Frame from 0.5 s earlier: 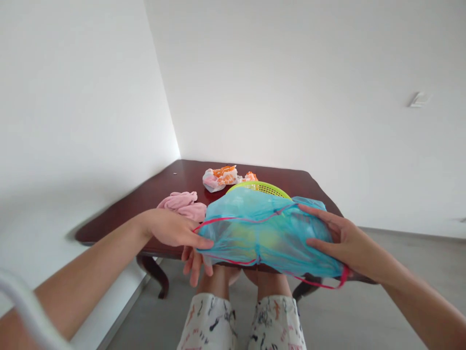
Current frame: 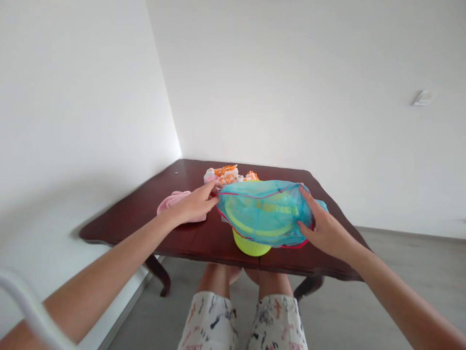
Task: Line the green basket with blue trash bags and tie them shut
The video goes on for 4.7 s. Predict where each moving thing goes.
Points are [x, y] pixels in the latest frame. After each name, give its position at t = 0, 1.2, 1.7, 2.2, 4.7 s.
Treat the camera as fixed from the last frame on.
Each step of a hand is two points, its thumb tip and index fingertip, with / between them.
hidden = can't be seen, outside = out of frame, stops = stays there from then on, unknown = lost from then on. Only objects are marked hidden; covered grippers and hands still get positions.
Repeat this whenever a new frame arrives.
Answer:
left hand: [221, 199]/[224, 191] [241, 183]/[242, 184] [244, 190]/[240, 191] unknown
right hand: [301, 222]/[301, 186] [281, 192]/[278, 190] [279, 188]/[273, 195] [283, 197]/[282, 199] [290, 218]/[286, 209]

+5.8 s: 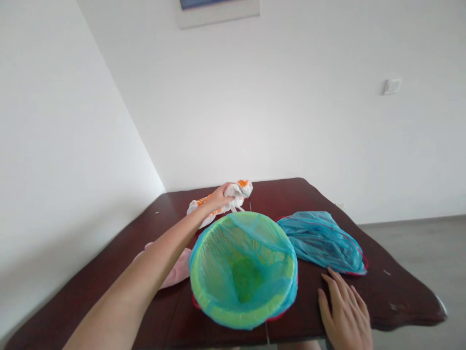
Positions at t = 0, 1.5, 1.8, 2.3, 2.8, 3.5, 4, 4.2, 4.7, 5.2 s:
blue drawstring trash bag: [244, 269] [244, 269] [244, 269] [239, 257] [229, 263] [238, 228] [242, 229] [244, 236] [251, 220] [251, 216]
small crumpled white-orange plastic bag: [239, 193] [235, 272] [235, 272] [235, 272] [235, 272] hidden hidden hidden hidden hidden
green plastic basket: [244, 272] [244, 272] [244, 272] [244, 272] [244, 272] [237, 265] [231, 284] [224, 296] [222, 331] [222, 331]
right hand: [321, 292]/[322, 275] [323, 291]/[322, 276] [305, 310]/[311, 299] [280, 295]/[273, 295] [279, 267]/[279, 274] [281, 212]/[282, 220] [279, 210]/[280, 219] [275, 215]/[280, 225] [292, 195]/[292, 208] [284, 164]/[280, 174]

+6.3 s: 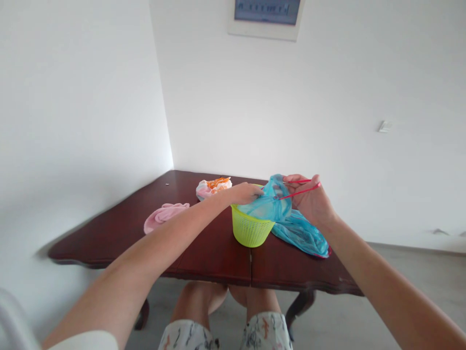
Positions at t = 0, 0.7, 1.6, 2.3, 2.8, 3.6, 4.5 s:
blue drawstring trash bag: [268, 201] [270, 213] [268, 212] [262, 193] [262, 197] stops
left hand: [258, 196]/[259, 201] [241, 184]/[238, 182] [254, 180]/[249, 184] [230, 137]/[229, 139] [291, 171]/[281, 138] [268, 143]/[270, 166] [257, 153]/[264, 169]
right hand: [317, 173]/[288, 180] [287, 250]/[284, 207] [294, 240]/[291, 210] [321, 167]/[308, 168] [285, 141]/[280, 133] [278, 151]/[282, 172] [260, 204]/[271, 216]

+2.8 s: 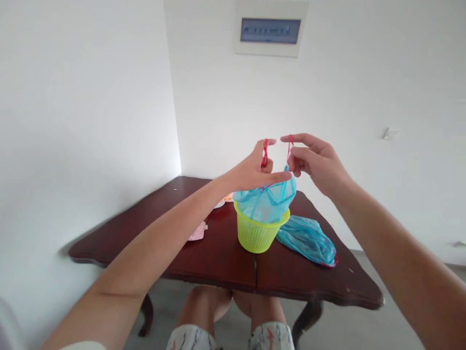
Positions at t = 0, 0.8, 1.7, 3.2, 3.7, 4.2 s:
blue drawstring trash bag: [265, 201] [267, 204] [265, 203] [260, 207] [291, 157] [273, 190]
left hand: [292, 177]/[283, 148] [270, 152]/[273, 173] [260, 161]/[267, 176] [255, 205]/[260, 195] [223, 230]/[224, 222] [226, 237]/[228, 241]
right hand: [285, 151]/[281, 143] [280, 160]/[284, 178] [264, 208]/[274, 220] [254, 200]/[259, 207] [289, 160]/[298, 140] [273, 186]/[270, 173]

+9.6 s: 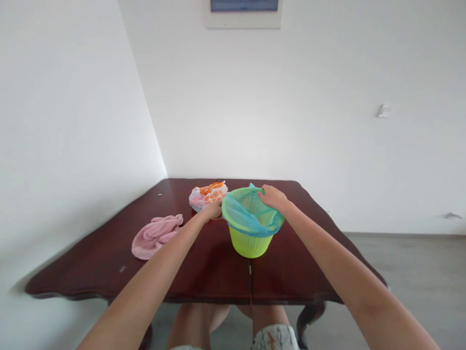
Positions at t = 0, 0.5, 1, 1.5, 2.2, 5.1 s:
white-orange plastic bag with pink contents: [208, 195] [208, 195] [208, 195] [208, 195] [210, 203] [228, 275]
right hand: [258, 192]/[261, 191] [264, 200]/[268, 218] [275, 197]/[265, 203] [287, 237]/[281, 237] [282, 234]/[279, 245] unknown

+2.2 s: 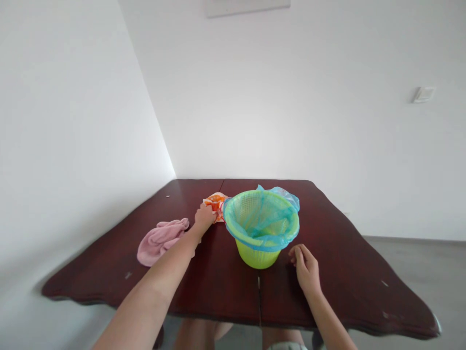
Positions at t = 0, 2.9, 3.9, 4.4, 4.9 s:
blue drawstring trash bag: [261, 220] [261, 220] [257, 221] [254, 236] [258, 243]
white-orange plastic bag with pink contents: [216, 207] [228, 305] [250, 252] stops
green plastic basket: [260, 230] [260, 230] [260, 230] [251, 249] [254, 257]
left hand: [217, 212]/[212, 212] [231, 327]/[212, 275] [233, 243]/[242, 237] [229, 264]/[236, 258] [219, 263]/[224, 259]

